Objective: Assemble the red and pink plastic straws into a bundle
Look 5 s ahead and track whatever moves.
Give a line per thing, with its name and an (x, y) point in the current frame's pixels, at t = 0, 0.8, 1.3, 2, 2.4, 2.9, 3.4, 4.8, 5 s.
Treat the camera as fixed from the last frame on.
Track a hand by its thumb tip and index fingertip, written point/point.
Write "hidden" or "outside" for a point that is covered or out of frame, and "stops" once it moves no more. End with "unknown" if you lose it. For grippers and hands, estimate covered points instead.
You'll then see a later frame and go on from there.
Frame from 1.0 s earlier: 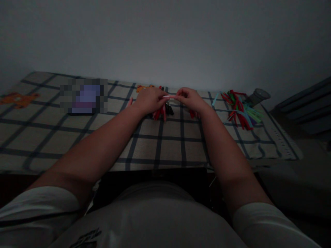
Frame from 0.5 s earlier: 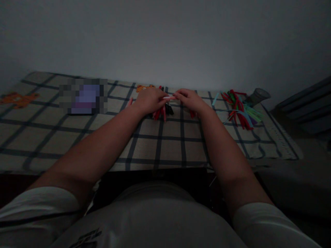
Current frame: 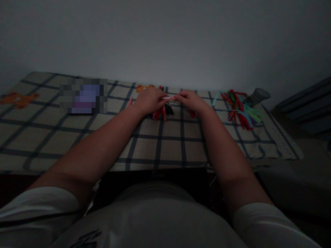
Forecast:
pink plastic straw: (175, 99) (175, 98) (175, 99) (180, 95) (181, 92) (181, 92) (183, 89) (179, 100) (179, 101)
thin white stick: (167, 98) (167, 98) (166, 98) (168, 98) (167, 96) (168, 96) (168, 95) (167, 91) (167, 91)
left hand: (168, 99)/(166, 99) (168, 99)/(166, 99) (168, 99)/(166, 100) (168, 98)/(164, 102) (164, 100)/(169, 93) (167, 98)/(167, 95) (166, 97)/(166, 97) (165, 93)/(164, 93) (165, 94)/(165, 93)
right hand: (172, 96)/(176, 103) (170, 99)/(172, 98) (170, 100)/(174, 102) (176, 98)/(179, 95) (171, 93)/(176, 92) (172, 92)/(176, 92) (173, 88)/(178, 89) (174, 100)/(179, 101) (177, 101)/(179, 102)

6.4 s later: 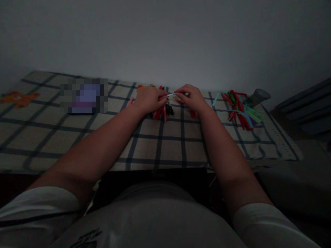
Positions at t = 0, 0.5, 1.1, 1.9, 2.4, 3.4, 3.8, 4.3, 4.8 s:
thin white stick: (168, 95) (167, 93) (167, 93) (167, 93) (168, 98) (177, 87) (183, 85) stops
left hand: (165, 99)/(167, 97) (164, 96)/(164, 98) (164, 96)/(163, 99) (164, 96)/(164, 97) (167, 100)/(168, 100) (165, 95)/(169, 92) (166, 91)/(170, 84) (166, 93)/(170, 87) (166, 93)/(169, 87)
right hand: (171, 94)/(172, 95) (176, 98)/(177, 99) (177, 103)/(179, 104) (180, 103)/(180, 104) (172, 93)/(174, 96) (179, 78)/(184, 85) (188, 72)/(189, 81) (182, 74)/(187, 82) (182, 73)/(188, 83)

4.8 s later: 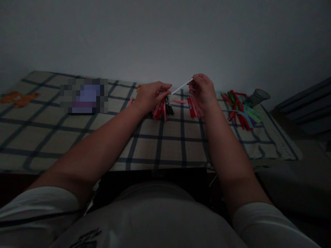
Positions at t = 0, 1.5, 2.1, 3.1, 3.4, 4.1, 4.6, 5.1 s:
thin white stick: (182, 87) (176, 87) (172, 92) (170, 90) (169, 90) (170, 94) stops
left hand: (166, 93)/(169, 87) (169, 94)/(169, 91) (169, 95)/(170, 93) (167, 93)/(169, 92) (167, 93)/(169, 93) (167, 96)/(168, 96) stops
right hand: (182, 73)/(188, 83) (181, 78)/(183, 82) (173, 90)/(178, 91) (175, 100)/(177, 101) unknown

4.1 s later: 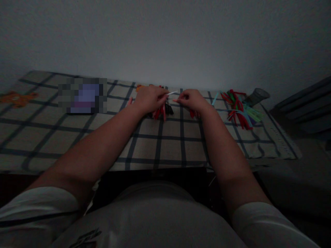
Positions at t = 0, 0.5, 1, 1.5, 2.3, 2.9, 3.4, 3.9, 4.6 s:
pink plastic straw: (179, 101) (179, 101) (179, 101) (179, 101) (179, 101) (179, 101) (179, 101) (181, 97) (183, 92)
right hand: (175, 102)/(179, 102) (177, 94)/(178, 95) (175, 94)/(176, 95) (177, 95)/(177, 96) (172, 97)/(174, 98) (173, 92)/(175, 95) (173, 102)/(178, 104) unknown

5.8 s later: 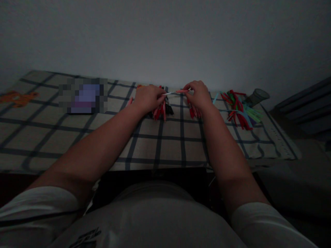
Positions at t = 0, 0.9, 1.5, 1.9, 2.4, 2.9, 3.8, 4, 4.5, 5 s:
pink plastic straw: (183, 92) (180, 92) (174, 94) stops
left hand: (164, 96)/(164, 97) (165, 96)/(165, 97) (164, 97)/(167, 94) stops
right hand: (182, 90)/(180, 92) (180, 91)/(178, 93) (176, 95)/(173, 95) (174, 94)/(172, 95) (172, 94)/(172, 95) (170, 95)/(170, 96) (170, 92)/(169, 96) (169, 93)/(171, 94) (169, 93)/(173, 94) (171, 90)/(173, 98)

